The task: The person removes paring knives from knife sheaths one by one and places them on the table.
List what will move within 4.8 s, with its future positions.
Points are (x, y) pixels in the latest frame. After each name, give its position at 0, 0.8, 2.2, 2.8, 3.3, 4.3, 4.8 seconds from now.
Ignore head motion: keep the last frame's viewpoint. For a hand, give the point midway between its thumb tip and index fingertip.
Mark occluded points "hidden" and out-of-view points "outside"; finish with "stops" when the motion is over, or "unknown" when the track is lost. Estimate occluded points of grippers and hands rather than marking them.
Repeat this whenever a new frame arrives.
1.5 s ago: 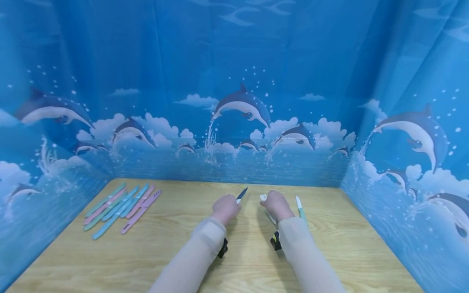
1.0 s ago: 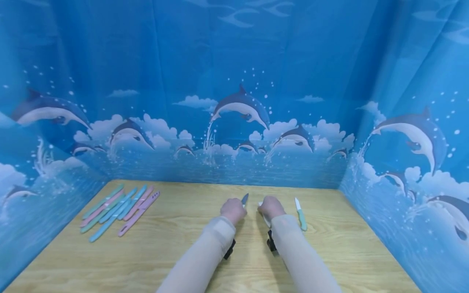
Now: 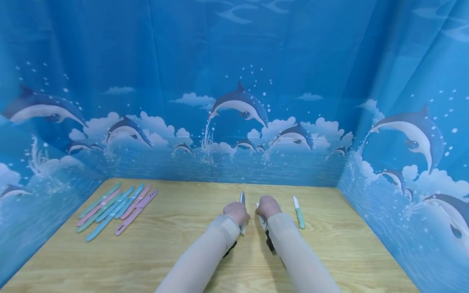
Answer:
pink knife with dark blade: (133, 216) (133, 216) (133, 216) hidden hidden (138, 215) (144, 211)
left hand: (243, 219) (245, 218) (195, 194) (155, 199) (134, 205) (135, 217) unknown

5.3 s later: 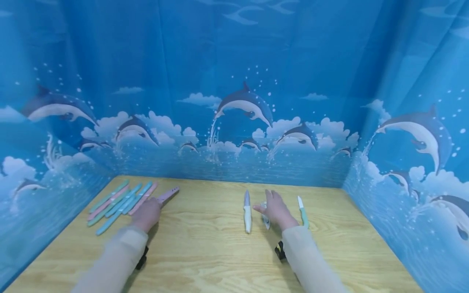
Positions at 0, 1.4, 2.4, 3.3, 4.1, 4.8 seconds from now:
pink knife with dark blade: (157, 204) (230, 212) (238, 217) stops
pink slotted knife sheath: (169, 195) (243, 209) (248, 216) stops
left hand: (156, 206) (230, 217) (238, 220) stops
right hand: (260, 198) (247, 206) (243, 216) stops

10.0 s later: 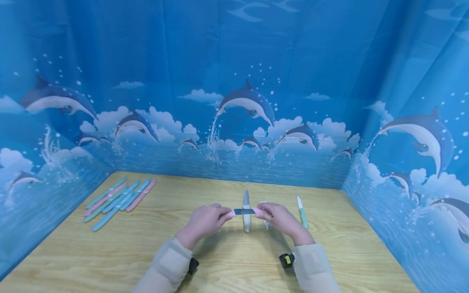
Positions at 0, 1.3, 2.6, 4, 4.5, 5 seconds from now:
pink knife with dark blade: (233, 212) (232, 212) (230, 210) (209, 202) (211, 205) (211, 209)
pink slotted knife sheath: (259, 212) (261, 210) (266, 209) (230, 202) (223, 207) hidden
left hand: (232, 216) (230, 215) (228, 214) (205, 212) (208, 221) (212, 221)
right hand: (254, 213) (257, 210) (261, 209) (229, 207) (222, 208) (225, 213)

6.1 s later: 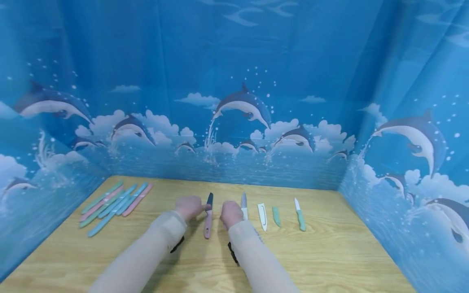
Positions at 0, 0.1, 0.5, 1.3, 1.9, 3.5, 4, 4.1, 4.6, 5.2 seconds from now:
glossy pink sheathed knife: (138, 199) (138, 199) (138, 199) (138, 199) (138, 199) (154, 195) (188, 196) (197, 197) (219, 211) (222, 219)
left hand: (202, 211) (195, 201) (164, 189) (124, 198) (140, 195) (152, 199) (187, 198) (195, 201) (216, 212) (219, 221)
right hand: (223, 218) (223, 218) (223, 217) (224, 218) (223, 218) (222, 200) (220, 201) (223, 201) (226, 211) (228, 220)

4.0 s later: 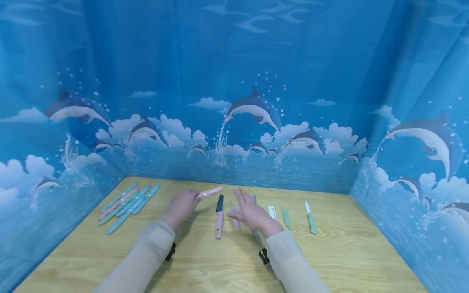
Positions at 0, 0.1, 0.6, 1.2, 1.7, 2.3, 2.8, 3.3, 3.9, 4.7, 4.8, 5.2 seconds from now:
glossy pink sheathed knife: (201, 195) (210, 197) (231, 210) (234, 218) (235, 219) stops
left hand: (199, 199) (206, 201) (226, 213) (230, 221) (232, 221) stops
right hand: (231, 201) (233, 202) (237, 212) (238, 221) (239, 221) stops

